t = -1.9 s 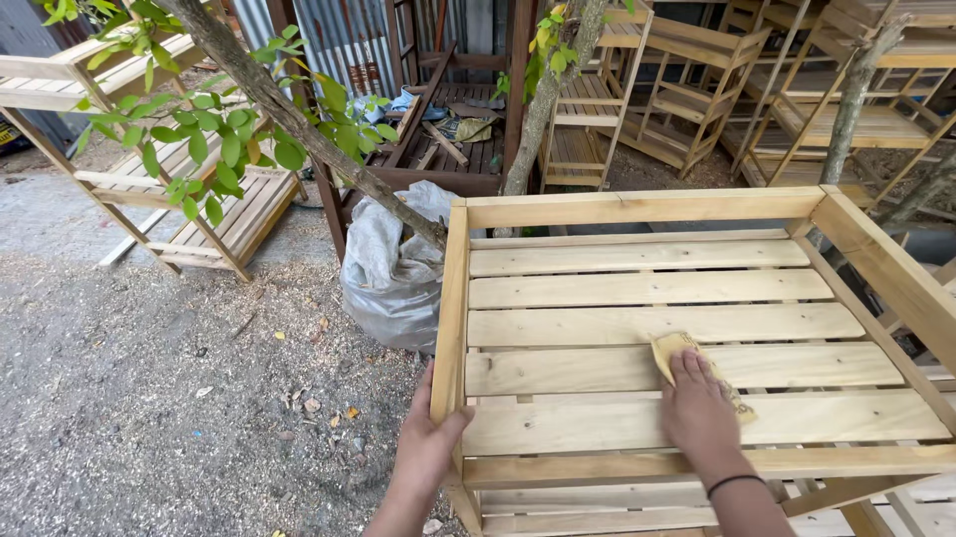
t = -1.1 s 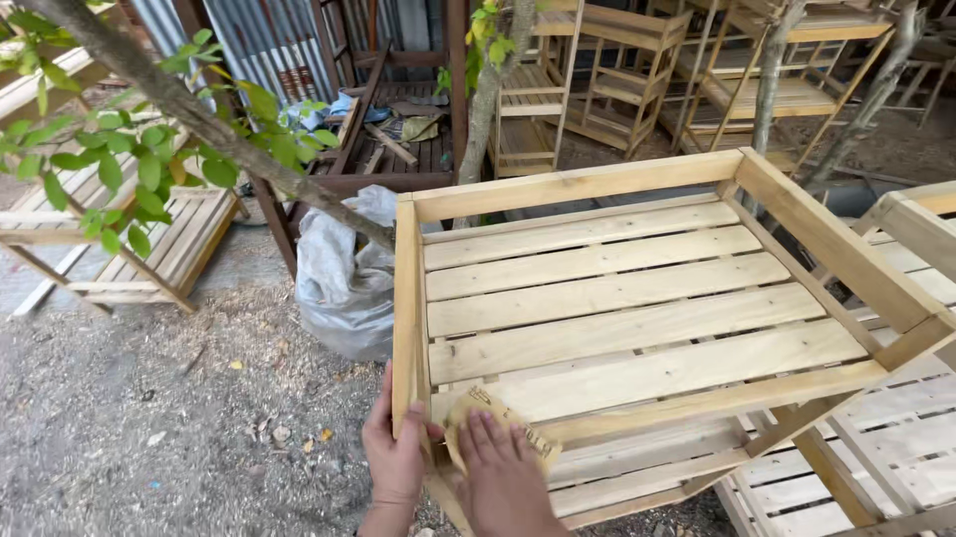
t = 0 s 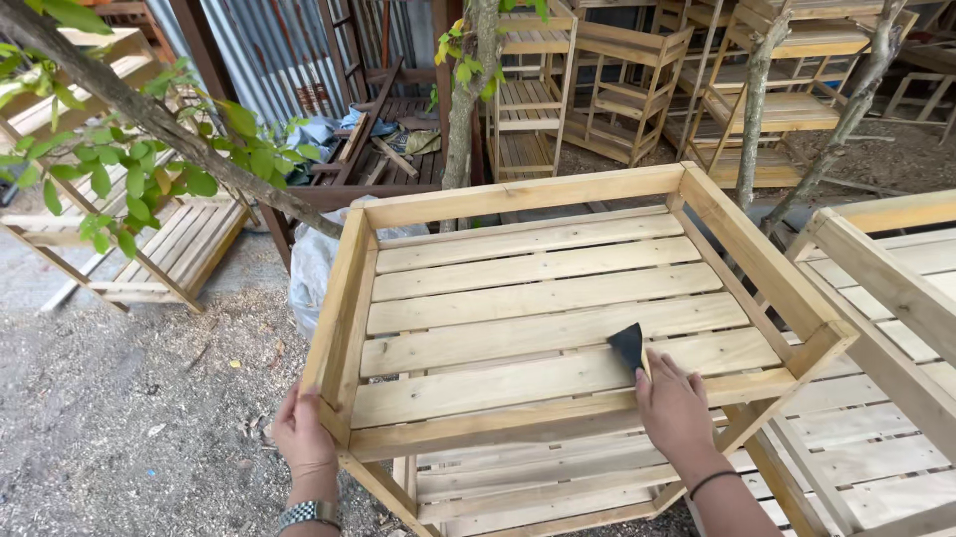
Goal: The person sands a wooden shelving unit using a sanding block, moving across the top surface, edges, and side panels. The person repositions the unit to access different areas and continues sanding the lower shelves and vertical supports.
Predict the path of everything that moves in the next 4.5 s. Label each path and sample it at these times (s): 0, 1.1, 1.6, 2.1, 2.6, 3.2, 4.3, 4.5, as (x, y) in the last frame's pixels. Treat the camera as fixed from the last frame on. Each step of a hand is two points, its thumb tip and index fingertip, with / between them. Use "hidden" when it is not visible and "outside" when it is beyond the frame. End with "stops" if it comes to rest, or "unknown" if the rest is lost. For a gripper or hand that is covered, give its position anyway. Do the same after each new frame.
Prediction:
slatted wooden shelving unit: (560, 328) (531, 348) (478, 384) (471, 407) (471, 407) (471, 407) (498, 406) (503, 419)
folded yellow and black sandpaper: (630, 351) (784, 370) outside outside (705, 526) (740, 428) (715, 474) (725, 370)
left hand: (307, 378)/(311, 363) (460, 417)/(467, 423) (366, 414)/(382, 424) (388, 462)/(342, 434) (626, 493)/(628, 469) (618, 533)/(619, 507) (680, 526)/(650, 520) (660, 528)/outside
right hand: (643, 371)/(656, 357) (810, 384)/(793, 374) outside outside outside/(687, 490) (778, 460)/(727, 402) (733, 498)/(687, 459) (751, 405)/(714, 377)

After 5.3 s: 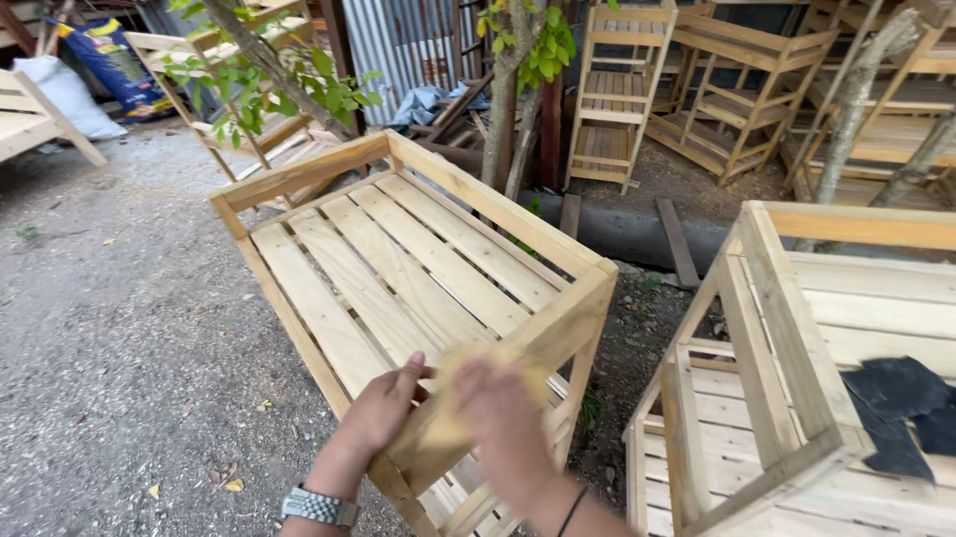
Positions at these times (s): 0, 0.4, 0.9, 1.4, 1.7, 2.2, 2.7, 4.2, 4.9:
folded yellow and black sandpaper: (481, 391) (630, 310) (492, 437) (461, 451) (580, 350) (562, 362) (492, 415) (561, 394) (591, 364)
left hand: (418, 353)/(428, 378) (461, 415)/(451, 396) (450, 376)/(444, 399) (446, 374)/(440, 390) (446, 374)/(439, 388) (442, 375)/(434, 387) (443, 378)/(436, 391) (446, 380)/(440, 395) (450, 376)/(441, 389)
right hand: (481, 403)/(464, 373) (644, 343)/(631, 301) (484, 456)/(453, 434) (456, 473)/(432, 451) (572, 361)/(556, 330) (562, 386)/(548, 342) (495, 447)/(475, 396) (562, 411)/(525, 371) (563, 386)/(547, 339)

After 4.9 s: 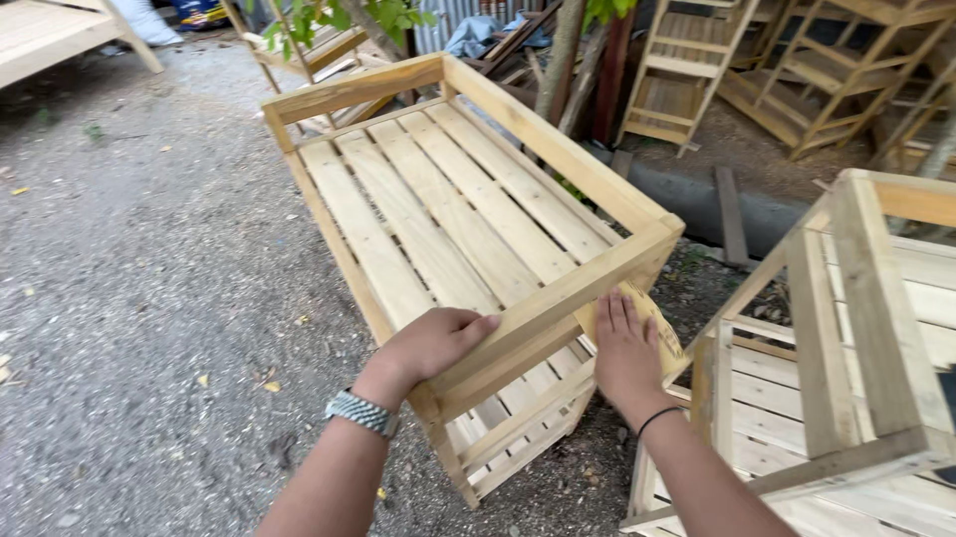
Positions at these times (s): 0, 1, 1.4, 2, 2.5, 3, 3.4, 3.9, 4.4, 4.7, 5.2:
slatted wooden shelving unit: (471, 254) (466, 262) (452, 261) (448, 255) (445, 238) (428, 214) (438, 233) (437, 236) (445, 244) stops
folded yellow and black sandpaper: (639, 328) (490, 452) (475, 437) (536, 506) (485, 456) (443, 415) (443, 434) (443, 460) (438, 456) (428, 454) (441, 443)
left hand: (494, 319)/(481, 331) (490, 319)/(514, 332) (507, 338)/(525, 330) (490, 362)/(524, 363) (492, 421)/(510, 370) (446, 364)/(470, 324) (471, 431)/(498, 375) (468, 368)/(517, 373) (477, 351)/(507, 347) (477, 340)/(506, 334) (475, 335)/(507, 329)
right hand: (605, 346)/(595, 296) (473, 464)/(513, 407) (463, 474)/(495, 426) (486, 531)/(553, 496) (471, 419)/(497, 406) (391, 402)/(470, 413) (430, 439)/(480, 439) (423, 472)/(488, 442) (415, 459)/(491, 440) (412, 455)/(485, 430) (425, 441)/(492, 412)

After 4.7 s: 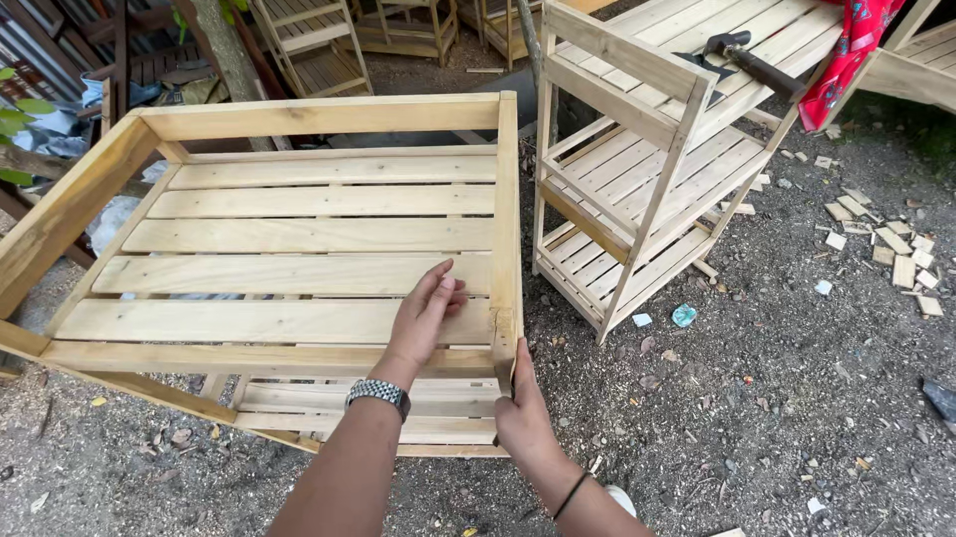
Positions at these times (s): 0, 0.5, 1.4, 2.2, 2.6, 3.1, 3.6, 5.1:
slatted wooden shelving unit: (299, 276) (299, 276) (299, 276) (299, 276) (299, 276) (299, 276) (299, 276) (328, 246)
folded yellow and black sandpaper: (508, 382) (512, 358) (512, 337) (535, 210) (539, 222) (515, 186) (505, 183) (484, 176)
left hand: (449, 278)/(452, 262) (445, 275)/(451, 257) (354, 268)/(325, 239) (357, 303)/(339, 275) (353, 304)/(335, 272) (367, 292)/(321, 274) (354, 295)/(313, 278) (477, 254)/(444, 262)
right hand: (501, 396)/(520, 322) (503, 369)/(515, 302) (512, 343)/(517, 260) (538, 251)/(475, 219) (563, 240)/(491, 224) (547, 191)/(477, 178) (534, 206)/(469, 192) (478, 217)/(431, 204)

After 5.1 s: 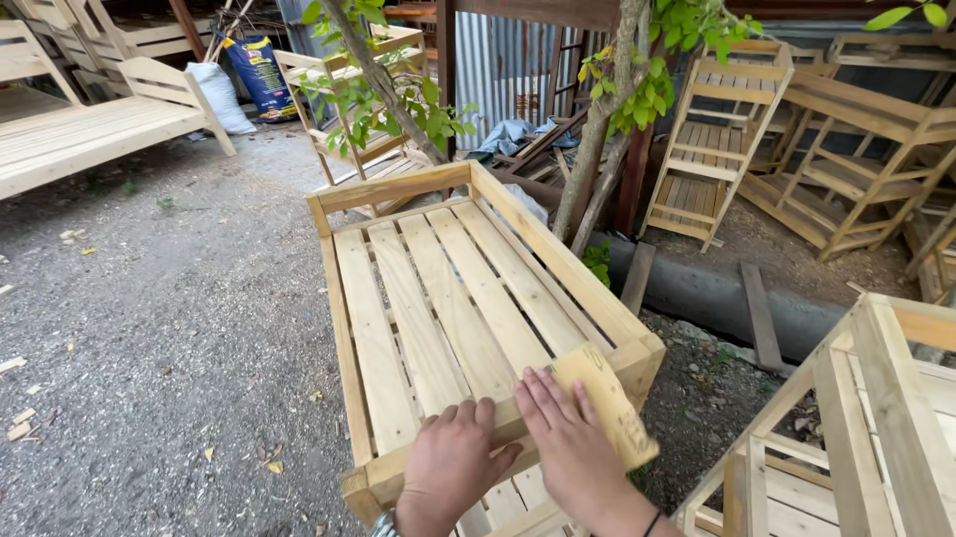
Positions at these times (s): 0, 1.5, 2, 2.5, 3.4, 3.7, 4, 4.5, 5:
slatted wooden shelving unit: (463, 328) (380, 381) (377, 391) (377, 396) (378, 380) (328, 382) (290, 389) (253, 405) (221, 415)
folded yellow and black sandpaper: (602, 404) (538, 346) (532, 348) (543, 370) (440, 471) (407, 503) (338, 494) (249, 484) outside
left hand: (512, 452)/(481, 423) (307, 471)/(283, 484) (320, 458)/(318, 456) (378, 449)/(366, 448) (383, 464)/(360, 479) (256, 472)/(246, 491) (155, 473)/(158, 486) (116, 442)/(130, 447) (72, 436)/(67, 397)
right hand: (557, 428)/(530, 375) (565, 380)/(492, 352) (551, 380)/(487, 348) (563, 406)/(490, 364) outside/(474, 467) outside/(390, 479) outside/(313, 470) outside/(260, 450) outside/(252, 516)

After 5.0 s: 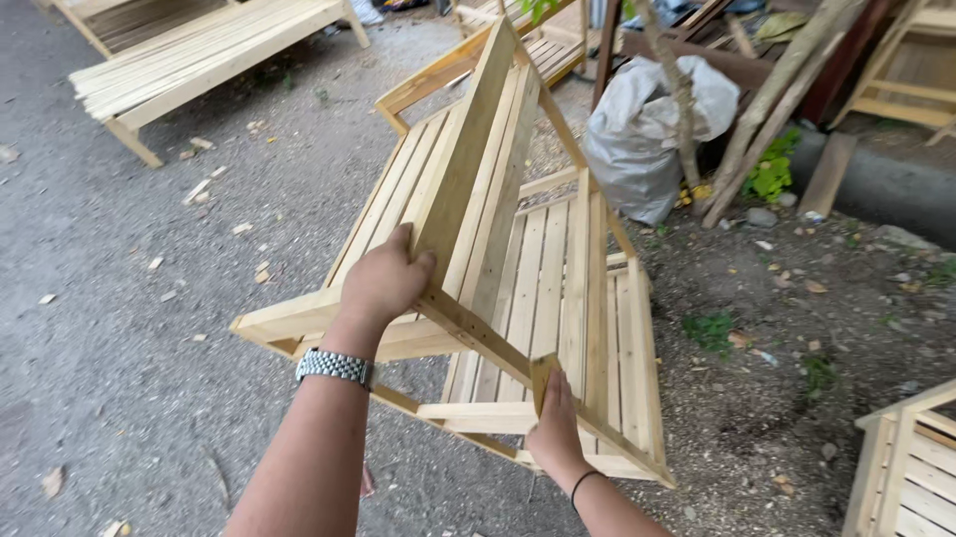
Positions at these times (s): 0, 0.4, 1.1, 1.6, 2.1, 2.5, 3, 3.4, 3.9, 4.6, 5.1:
slatted wooden shelving unit: (493, 261) (446, 265) (421, 252) (405, 256) (404, 268) (409, 265) (430, 269) (422, 270) (409, 253) (391, 254) (392, 251)
folded yellow and black sandpaper: (544, 379) (509, 377) (482, 390) (472, 380) (462, 370) (473, 377) (480, 366) (480, 364) (435, 310) (423, 341) (380, 297)
left hand: (429, 254)/(405, 225) (369, 266)/(355, 239) (370, 251)/(365, 262) (383, 253)/(378, 259) (388, 256)/(388, 264) (394, 257)/(397, 257) (408, 260)/(408, 264) (400, 261)/(406, 262) (381, 276)/(383, 273) (336, 278)/(343, 268) (317, 275)/(317, 272)
right hand: (537, 416)/(536, 345) (501, 411)/(511, 349) (451, 387)/(467, 344) (461, 395)/(486, 350) (441, 414)/(483, 366) (422, 399)/(493, 389) (445, 402)/(509, 380) (468, 405)/(495, 357) (415, 320)/(422, 300) (431, 385)/(421, 336) (401, 342)/(368, 315)

